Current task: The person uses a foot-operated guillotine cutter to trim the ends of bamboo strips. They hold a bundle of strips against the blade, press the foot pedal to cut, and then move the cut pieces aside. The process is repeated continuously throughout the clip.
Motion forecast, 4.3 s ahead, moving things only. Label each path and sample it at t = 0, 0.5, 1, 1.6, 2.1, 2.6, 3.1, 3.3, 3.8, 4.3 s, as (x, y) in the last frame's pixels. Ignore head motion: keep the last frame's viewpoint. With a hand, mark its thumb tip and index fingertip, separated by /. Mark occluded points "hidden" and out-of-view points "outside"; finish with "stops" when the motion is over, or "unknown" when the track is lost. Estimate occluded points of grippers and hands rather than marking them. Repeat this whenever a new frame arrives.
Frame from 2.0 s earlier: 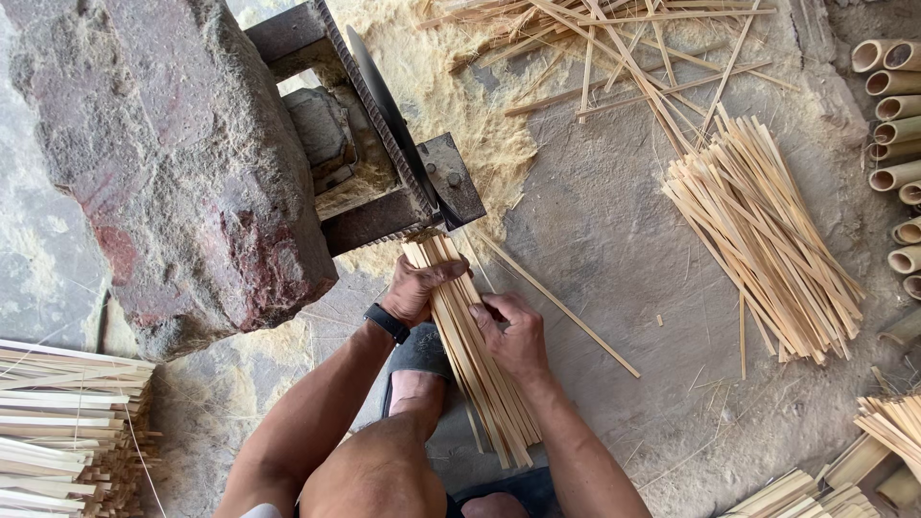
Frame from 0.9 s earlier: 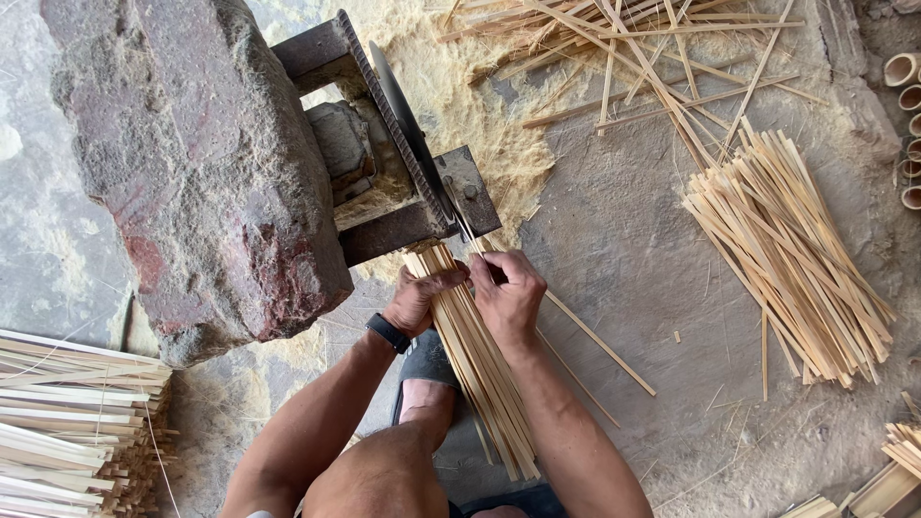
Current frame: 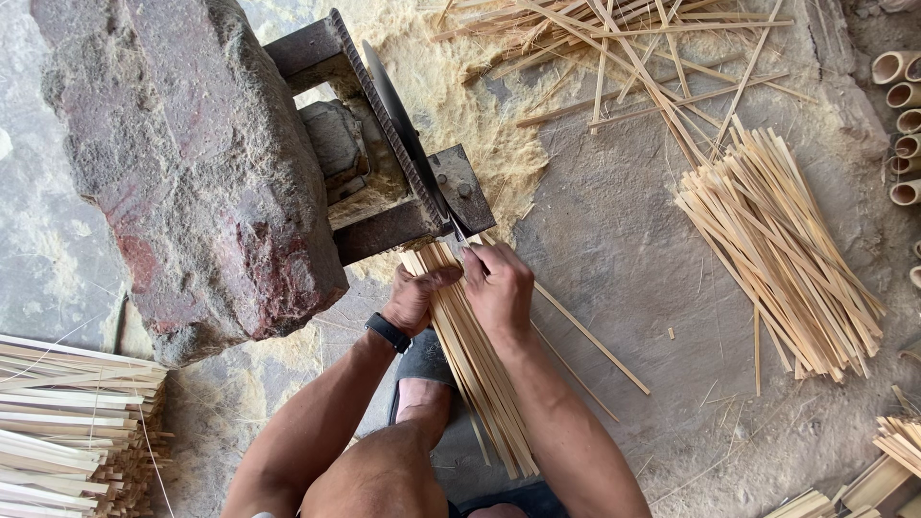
right hand: (470, 251)/(470, 254) (489, 282)/(490, 278) (494, 312)/(499, 297) (471, 256)/(474, 253) (493, 291)/(492, 286) (497, 308)/(506, 293) (478, 261)/(476, 261) (498, 309)/(503, 295) (489, 293)/(490, 276) (493, 276)/(497, 276)

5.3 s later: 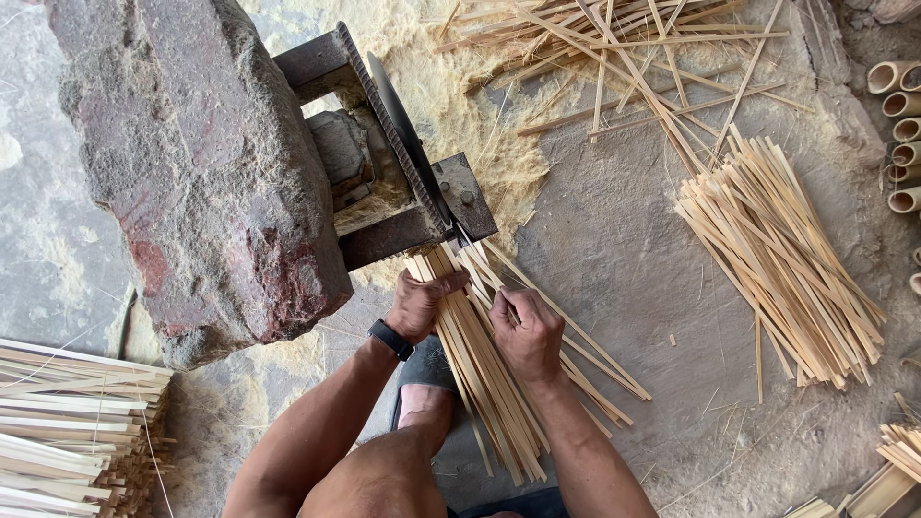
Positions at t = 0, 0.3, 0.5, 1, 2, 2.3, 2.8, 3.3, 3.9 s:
right hand: (501, 293)/(504, 293) (473, 260)/(476, 260) (500, 290)/(503, 283) (477, 266)/(480, 264) (479, 269)/(481, 263) (503, 292)/(503, 286) (473, 269)/(476, 260) (494, 295)/(494, 283) (488, 309)/(486, 306)

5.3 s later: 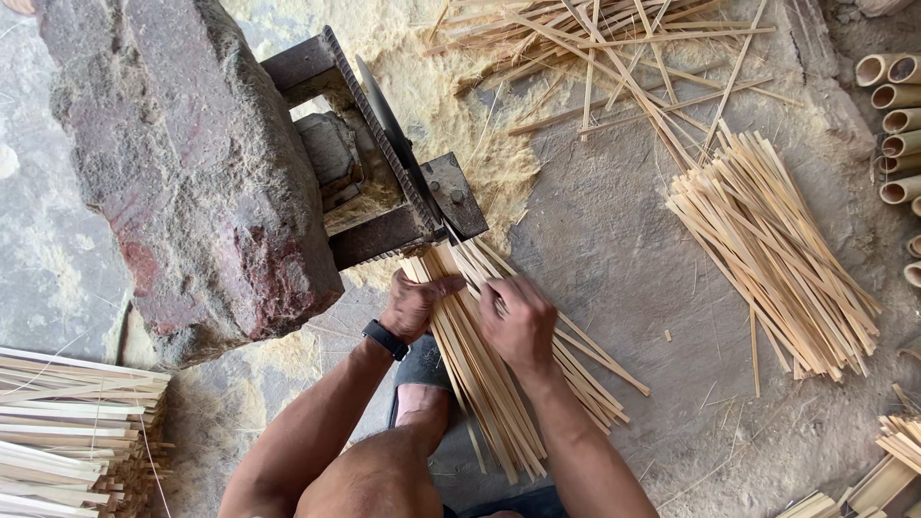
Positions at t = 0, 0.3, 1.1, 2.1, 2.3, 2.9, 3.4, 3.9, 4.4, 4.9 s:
right hand: (487, 280)/(487, 281) (486, 299)/(485, 296) (485, 304)/(484, 300) (469, 271)/(468, 264) (471, 269)/(468, 262) (463, 262)/(466, 255) (479, 295)/(478, 291) (487, 309)/(499, 291) (469, 260)/(466, 261) (487, 316)/(484, 316)

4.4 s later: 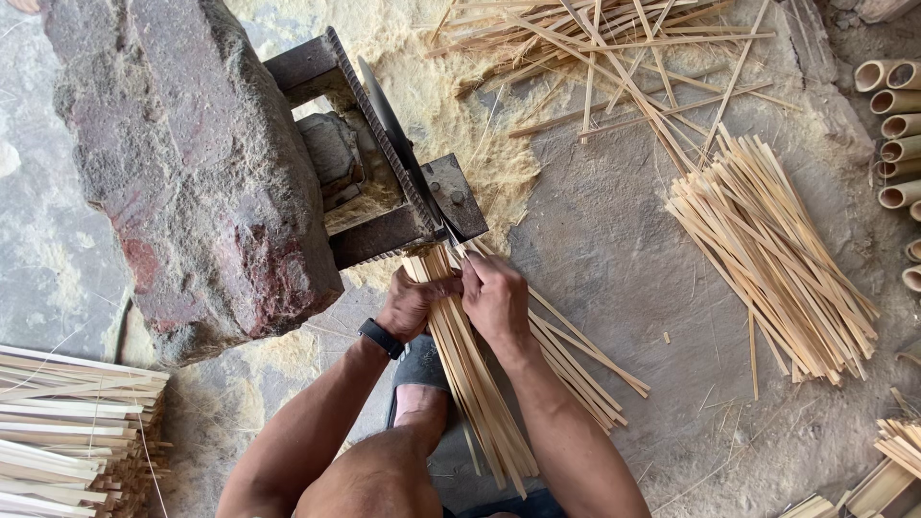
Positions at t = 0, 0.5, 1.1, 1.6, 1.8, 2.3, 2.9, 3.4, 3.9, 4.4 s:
right hand: (470, 261)/(467, 263) (487, 317)/(483, 318) (469, 259)/(468, 256) (493, 290)/(493, 280) (480, 280)/(481, 270) (477, 305)/(474, 302) (491, 294)/(499, 280) (465, 264)/(468, 259) (493, 305)/(485, 298) (463, 256)/(462, 253)

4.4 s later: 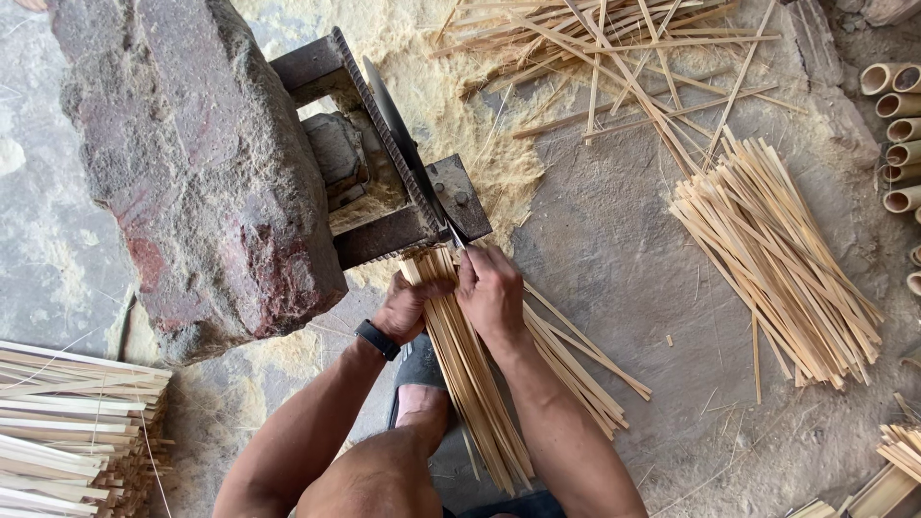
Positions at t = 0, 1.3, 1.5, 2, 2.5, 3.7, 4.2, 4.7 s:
right hand: (466, 256)/(464, 254) (489, 296)/(493, 302) (472, 272)/(478, 277) (493, 302)/(493, 294) (498, 312)/(509, 296) (496, 318)/(494, 312) (474, 270)/(475, 264) (475, 271)/(474, 266)

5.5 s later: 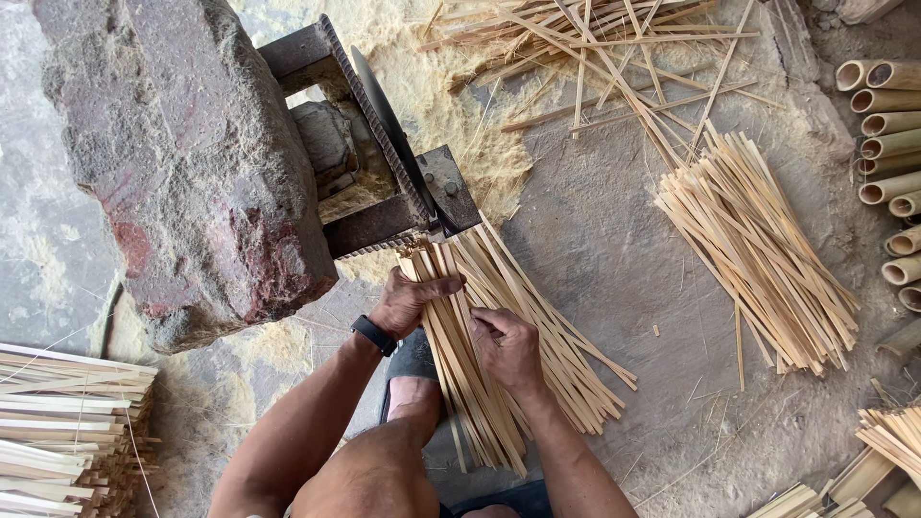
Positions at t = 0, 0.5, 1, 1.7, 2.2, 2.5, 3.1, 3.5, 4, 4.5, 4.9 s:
right hand: (472, 320)/(472, 313) (476, 318)/(476, 311) (475, 271)/(477, 271) (478, 302)/(478, 296) (489, 288)/(491, 281) (475, 280)/(475, 275) (477, 304)/(477, 306) (467, 264)/(467, 270) (480, 316)/(483, 313) (490, 303)/(484, 302) (477, 274)/(478, 266)

